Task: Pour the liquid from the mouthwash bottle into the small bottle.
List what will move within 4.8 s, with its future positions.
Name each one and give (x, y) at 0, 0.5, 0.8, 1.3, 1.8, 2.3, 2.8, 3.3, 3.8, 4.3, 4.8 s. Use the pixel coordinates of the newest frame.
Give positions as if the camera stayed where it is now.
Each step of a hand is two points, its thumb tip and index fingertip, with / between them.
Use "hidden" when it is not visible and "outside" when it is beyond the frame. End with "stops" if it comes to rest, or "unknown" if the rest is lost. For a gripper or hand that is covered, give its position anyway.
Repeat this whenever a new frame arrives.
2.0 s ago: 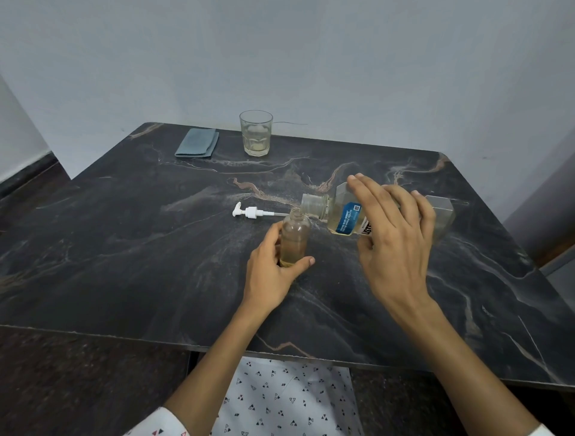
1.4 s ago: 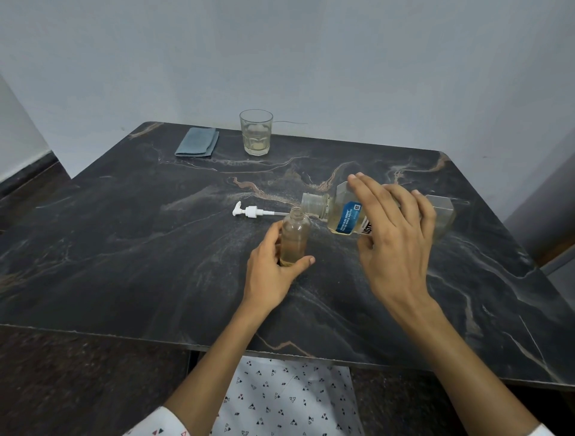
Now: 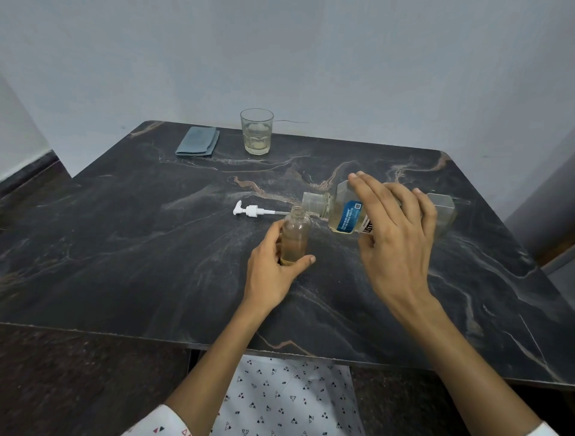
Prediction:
Listerine mouthwash bottle: (373, 211) (373, 211) (373, 211) (373, 210) (373, 211) (373, 211) (373, 211) (373, 211) (373, 210) (370, 219) (389, 225)
right hand: (380, 232)/(360, 173) (380, 231)/(360, 172) (378, 231)/(360, 172) (381, 229)/(360, 172) (380, 231)/(359, 173) (380, 230)/(359, 172) (380, 230)/(359, 172) (380, 230)/(359, 173) (379, 230)/(360, 173) (364, 238)/(369, 178) (356, 224)/(432, 184)

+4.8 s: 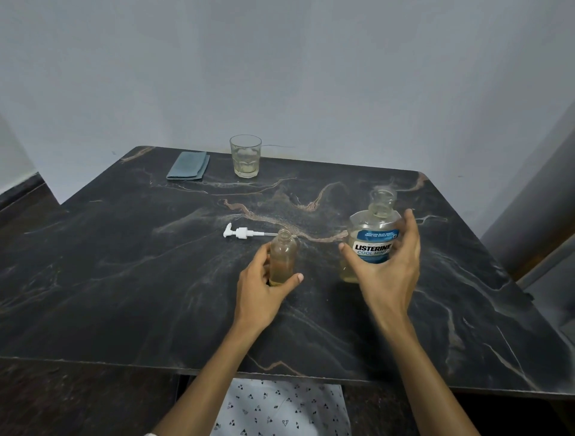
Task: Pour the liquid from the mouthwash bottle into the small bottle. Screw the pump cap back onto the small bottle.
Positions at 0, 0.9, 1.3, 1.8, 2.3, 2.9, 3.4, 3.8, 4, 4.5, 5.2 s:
small clear bottle: (282, 259) (230, 246) (223, 249) (221, 251) (221, 251) (221, 251) (224, 250) (224, 250) stops
white pump cap: (242, 233) (242, 233) (242, 233) (242, 233) (236, 226) (242, 125) (219, 200) (219, 220) stops
left hand: (302, 277)/(288, 243) (254, 263)/(235, 232) (246, 267)/(226, 233) (242, 282)/(181, 236) (226, 278)/(176, 235) (244, 256)/(188, 212) (239, 252)/(218, 226) (235, 258)/(214, 227) stops
right hand: (341, 244)/(408, 206) (343, 249)/(417, 221) (372, 252)/(450, 246) (261, 241)/(260, 221) (242, 231)/(232, 229) (237, 131)/(239, 107) (218, 205)/(210, 187) (217, 227)/(209, 208) (207, 230)/(214, 215) (218, 233)/(225, 204) (204, 230)/(221, 210)

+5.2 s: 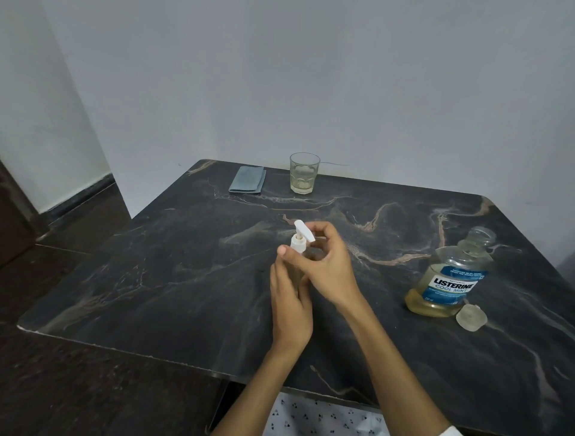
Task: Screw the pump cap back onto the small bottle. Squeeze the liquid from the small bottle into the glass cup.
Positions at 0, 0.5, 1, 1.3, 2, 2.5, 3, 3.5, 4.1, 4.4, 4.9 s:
small clear bottle: (297, 271) (301, 266) (317, 272) (358, 249) (351, 235) (349, 234) (350, 232) (349, 236) (350, 237) (346, 226) (281, 268)
white pump cap: (299, 241) (300, 240) (323, 236) (368, 217) (357, 209) (355, 212) (355, 209) (356, 208) (356, 208) (356, 189) (263, 229)
glass cup: (304, 173) (304, 173) (304, 173) (304, 173) (304, 173) (303, 173) (300, 161) (238, 259) (223, 263) stops
left hand: (302, 274)/(287, 243) (296, 259)/(312, 251) (314, 294)/(273, 260) (319, 288)/(288, 253) (303, 223)/(294, 199) (321, 174)/(280, 159) (318, 160)/(291, 148) (262, 274)/(231, 236) (246, 272)/(214, 241) stops
right hand: (282, 247)/(298, 228) (286, 239)/(288, 235) (306, 263)/(314, 236) (345, 238)/(362, 213) (334, 228)/(358, 215) (330, 230)/(356, 222) (332, 227)/(357, 218) (332, 227)/(360, 216) (332, 228)/(369, 196) (333, 205)/(375, 167) (261, 256)/(249, 197)

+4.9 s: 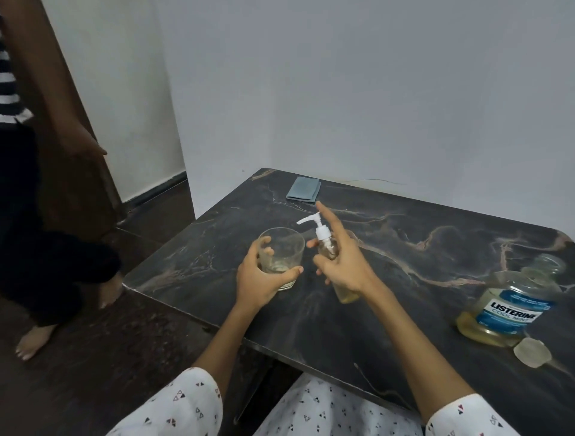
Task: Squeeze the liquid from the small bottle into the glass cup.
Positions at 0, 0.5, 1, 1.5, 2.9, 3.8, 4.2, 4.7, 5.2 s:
small clear bottle: (336, 268) (324, 259) (329, 266) (328, 271) (326, 277) (324, 282) (318, 280) stops
white pump cap: (323, 232) (316, 238) (319, 233) (312, 237) (310, 244) (311, 249) (302, 249) stops
right hand: (317, 256)/(315, 202) (317, 260)/(305, 224) (311, 257)/(328, 200) (308, 260)/(298, 220) (307, 265)/(298, 232) (305, 270)/(298, 238) (298, 270)/(288, 236) (297, 271)/(290, 235) (298, 269)/(291, 230)

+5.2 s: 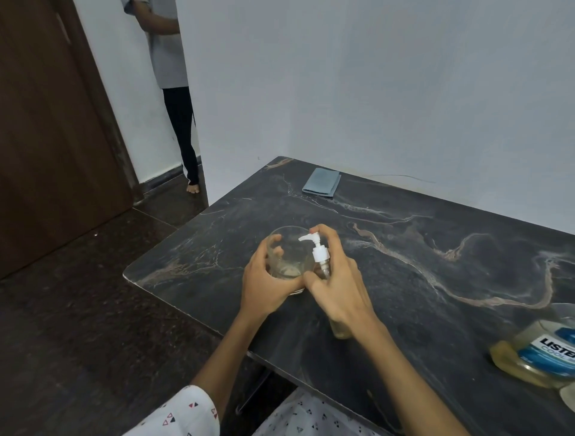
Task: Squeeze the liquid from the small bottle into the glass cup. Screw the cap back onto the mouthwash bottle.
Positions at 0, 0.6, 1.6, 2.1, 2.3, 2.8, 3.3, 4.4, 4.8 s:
small clear bottle: (332, 297) (333, 296) (378, 288) (376, 285) (375, 287) (412, 237) (444, 194) (430, 195) (429, 198)
white pump cap: (321, 253) (326, 252) (397, 260) (389, 257) (388, 256) (432, 209) (461, 171) (441, 172) (443, 172)
glass cup: (290, 258) (290, 259) (291, 260) (290, 261) (292, 260) (341, 211) (365, 178) (373, 181) (374, 182)
left hand: (310, 278)/(287, 239) (313, 277)/(287, 238) (315, 285)/(283, 245) (313, 285)/(281, 245) (315, 284)/(284, 246) (363, 228)/(330, 203) (385, 187)/(355, 173) (393, 191)/(358, 170) (377, 189)/(348, 167)
right hand: (311, 276)/(306, 233) (310, 276)/(317, 221) (372, 286)/(403, 237) (361, 283)/(390, 251) (360, 285)/(386, 257) (400, 234)/(420, 219) (434, 191)/(454, 186) (416, 196)/(442, 197) (407, 200)/(435, 195)

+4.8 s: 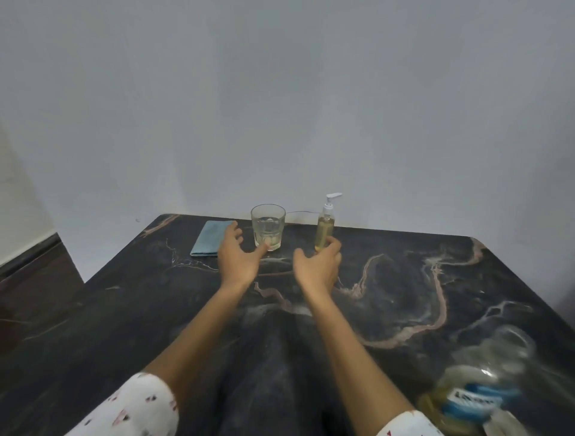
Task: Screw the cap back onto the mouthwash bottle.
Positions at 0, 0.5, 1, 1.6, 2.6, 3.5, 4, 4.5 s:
translucent mouthwash cap: (505, 424) (505, 424) (505, 424) (503, 430) outside (516, 345) (516, 356) (508, 354)
left hand: (268, 242)/(232, 222) (274, 357)/(245, 366) outside outside/(462, 377) outside/(471, 396) outside/(473, 405) stops
right hand: (300, 249)/(326, 236) outside outside outside/(532, 408) outside (554, 369)/(499, 325) (517, 339)/(526, 316) (527, 363)/(498, 333)

